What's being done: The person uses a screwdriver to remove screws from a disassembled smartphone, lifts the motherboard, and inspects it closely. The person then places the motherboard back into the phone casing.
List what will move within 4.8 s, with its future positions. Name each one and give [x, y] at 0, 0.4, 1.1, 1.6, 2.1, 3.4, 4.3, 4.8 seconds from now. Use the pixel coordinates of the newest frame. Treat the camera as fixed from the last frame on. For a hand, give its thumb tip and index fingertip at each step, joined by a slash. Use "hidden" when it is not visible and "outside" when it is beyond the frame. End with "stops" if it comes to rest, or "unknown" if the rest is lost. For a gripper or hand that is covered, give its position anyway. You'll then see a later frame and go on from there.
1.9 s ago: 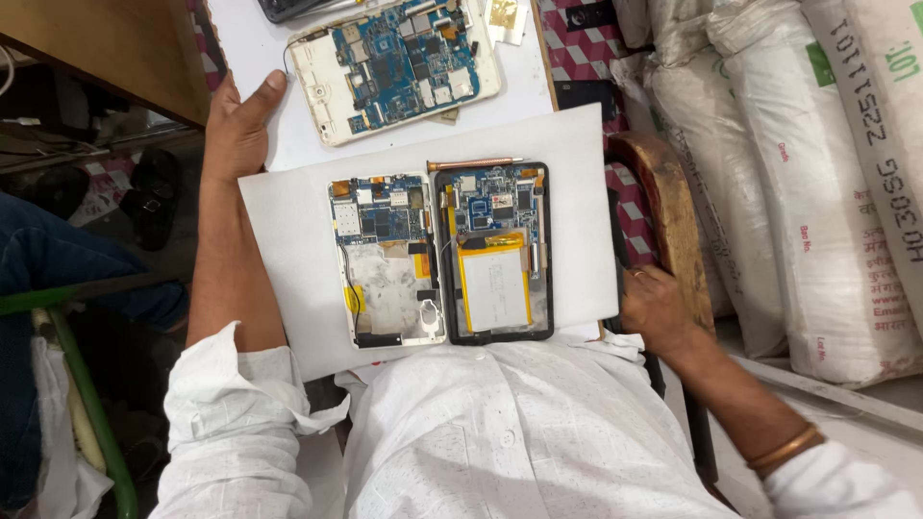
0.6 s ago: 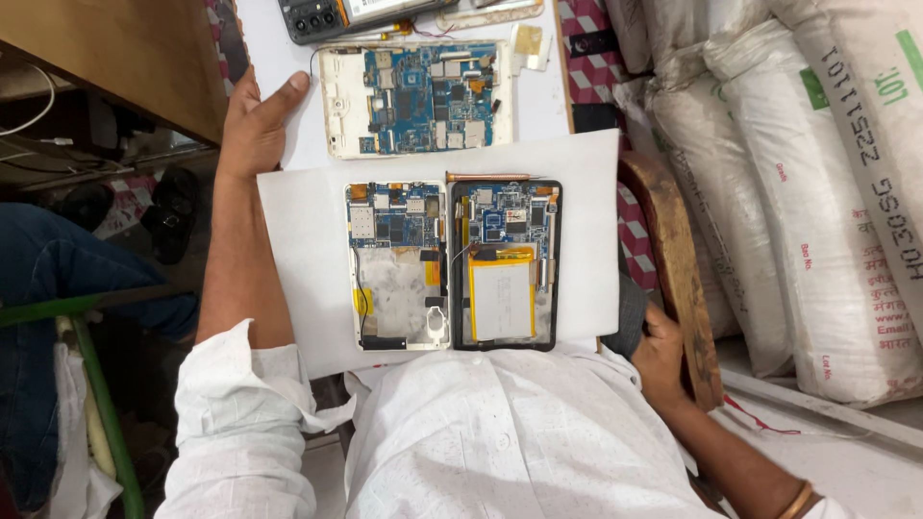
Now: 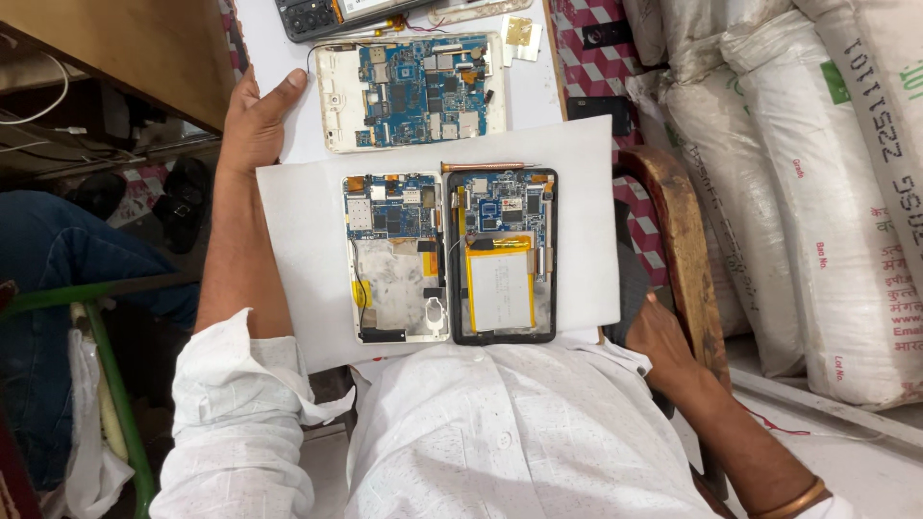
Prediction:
left hand: [299, 76]/[297, 49] [301, 76]/[299, 48] [312, 63]/[309, 35] [313, 68]/[313, 34] [310, 76]/[311, 48] [305, 77]/[312, 64] [301, 84]/[303, 61] [291, 91]/[289, 71]
right hand: [604, 323]/[614, 295] [591, 323]/[592, 285] [591, 311]/[598, 274] [577, 343]/[567, 312] [581, 283]/[561, 277] [578, 264]/[556, 255] [633, 268]/[622, 259] [650, 217]/[630, 197]

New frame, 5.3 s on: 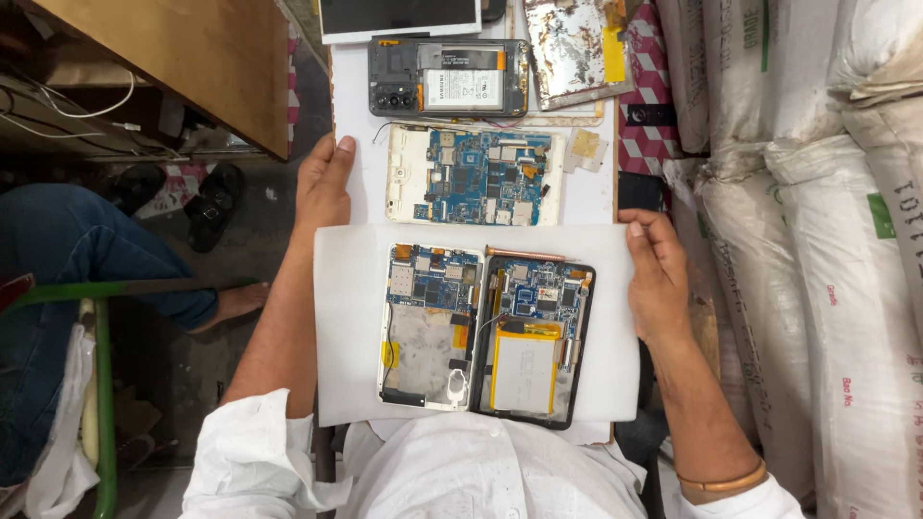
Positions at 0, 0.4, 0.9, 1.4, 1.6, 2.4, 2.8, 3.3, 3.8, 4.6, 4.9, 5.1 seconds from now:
copper precision screwdriver: [526, 254] [526, 254] [526, 254] [503, 230] [513, 219] [635, 274] [624, 274] [610, 275] [609, 259] [662, 352] stops
white foam sheet: [476, 323] [477, 332] [475, 307] [492, 301] [496, 302] [489, 297] stops
left hand: [347, 145]/[364, 135] [353, 160]/[372, 157] [339, 274]/[331, 250] [363, 288]/[361, 277] [365, 284]/[362, 276] [481, 343]/[468, 295] [483, 343]/[468, 297] [486, 342]/[471, 295] [481, 346]/[466, 297] [393, 368]/[358, 319] [395, 373]/[361, 318] [393, 378]/[358, 322]
right hand: [632, 225]/[616, 218] [625, 239]/[616, 226] [530, 252]/[538, 231] [504, 235]/[513, 225] [519, 226]/[529, 222] [633, 278]/[663, 237] [625, 271]/[646, 237] [604, 277]/[629, 250] [605, 259]/[625, 225] [622, 374]/[643, 351] [634, 364]/[649, 337] [626, 362]/[647, 338]

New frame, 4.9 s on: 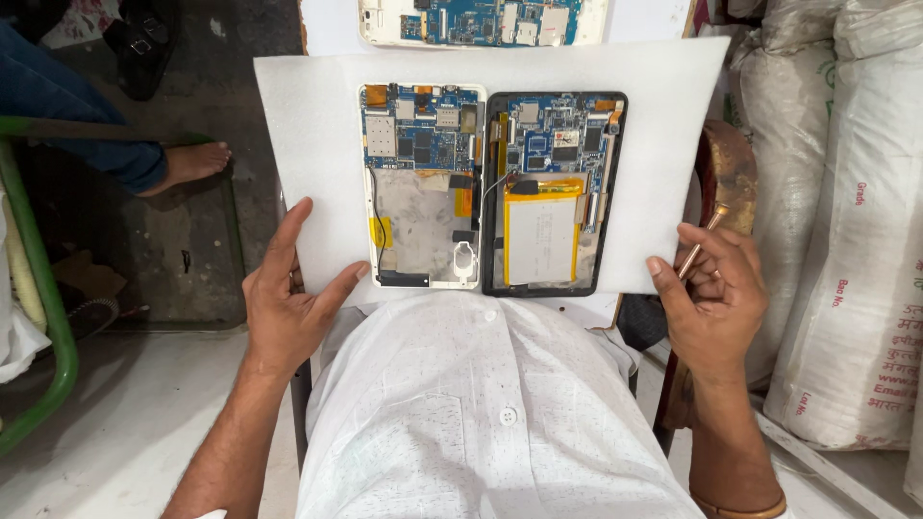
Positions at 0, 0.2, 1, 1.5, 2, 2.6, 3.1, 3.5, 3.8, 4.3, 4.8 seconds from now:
copper precision screwdriver: [698, 247] [694, 249] [644, 248] [638, 248] [638, 243] [637, 249] [637, 253] [637, 253] [640, 259] [642, 260] [744, 201]
left hand: [362, 269]/[309, 201] [361, 273]/[308, 204] [398, 302]/[348, 228] [402, 297]/[366, 234] [401, 296]/[364, 233] [402, 298]/[362, 230] [406, 300]/[370, 235] [406, 299]/[371, 235] [410, 300]/[372, 236] stops
right hand: [656, 263]/[682, 232] [646, 259]/[679, 233] [578, 297]/[622, 236] [571, 303]/[616, 238] [566, 295]/[615, 235] [569, 304]/[613, 240] [579, 295]/[614, 243] [582, 292]/[613, 243] [582, 293]/[613, 248] [586, 291]/[616, 249] [735, 211]/[732, 189]

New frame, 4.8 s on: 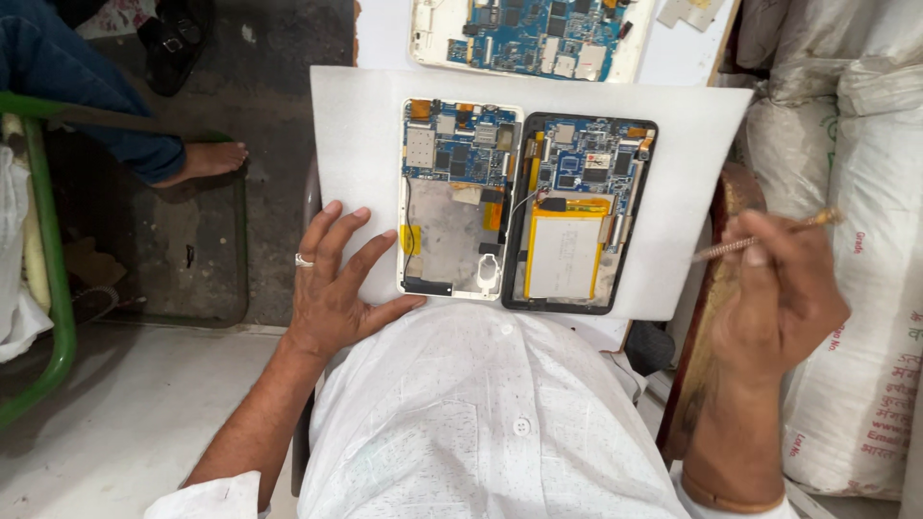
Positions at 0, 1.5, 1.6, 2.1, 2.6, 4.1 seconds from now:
copper precision screwdriver: [761, 236] [567, 87] [566, 88] [568, 91] [564, 91] [583, 73]
right hand: [751, 244]/[751, 224] [564, 92]/[594, 45] [564, 92]/[594, 45] [569, 94]/[599, 38] [563, 94]/[595, 39] [581, 78]/[622, 18]

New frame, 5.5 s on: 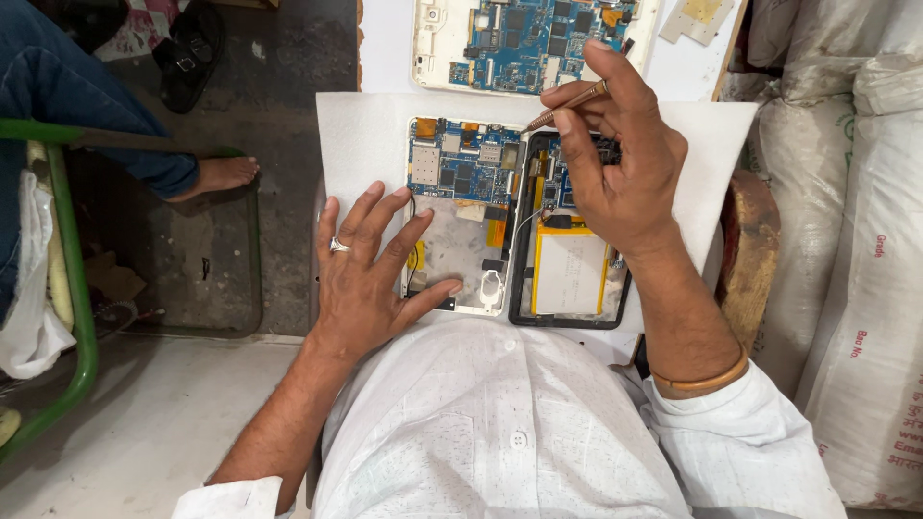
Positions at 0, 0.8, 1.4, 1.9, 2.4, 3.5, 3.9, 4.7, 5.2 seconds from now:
copper precision screwdriver: [564, 108] [566, 105] [554, 103] [552, 99] [562, 96] [592, 84] [591, 83] [584, 85] [578, 85]
left hand: [458, 293]/[429, 218] [457, 292]/[430, 217] [459, 291]/[430, 217] [456, 283]/[420, 203] [448, 219]/[422, 106] [447, 215]/[420, 120] [447, 217]/[434, 112] [443, 218]/[402, 124] [443, 223]/[405, 137]
right hand: [563, 111]/[598, 55] [558, 112]/[586, 53] [541, 114]/[564, 58] [529, 113]/[558, 51] [538, 113]/[571, 46] [574, 93]/[634, 27] [570, 98]/[627, 28] [565, 98]/[620, 26] [563, 97]/[616, 24]

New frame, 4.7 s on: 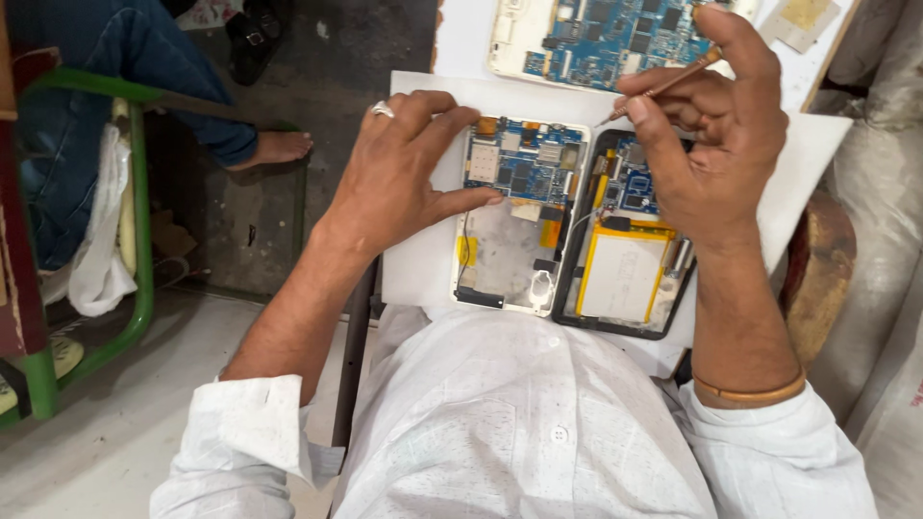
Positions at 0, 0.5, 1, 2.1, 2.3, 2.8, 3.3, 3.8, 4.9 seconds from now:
left hand: [494, 208]/[468, 111] [494, 213]/[468, 125] [493, 221]/[464, 128] [453, 148]/[471, 120] [465, 150]/[471, 130] [479, 145]/[475, 135] [478, 159]/[475, 141] [478, 147]/[473, 139] [467, 160]/[463, 146]
right hand: [637, 99]/[709, 29] [635, 98]/[704, 27] [630, 102]/[697, 34] [634, 98]/[698, 29] [634, 97]/[699, 27] [629, 97]/[695, 25] [629, 94]/[697, 25] [629, 91]/[697, 27] [628, 95]/[689, 28]

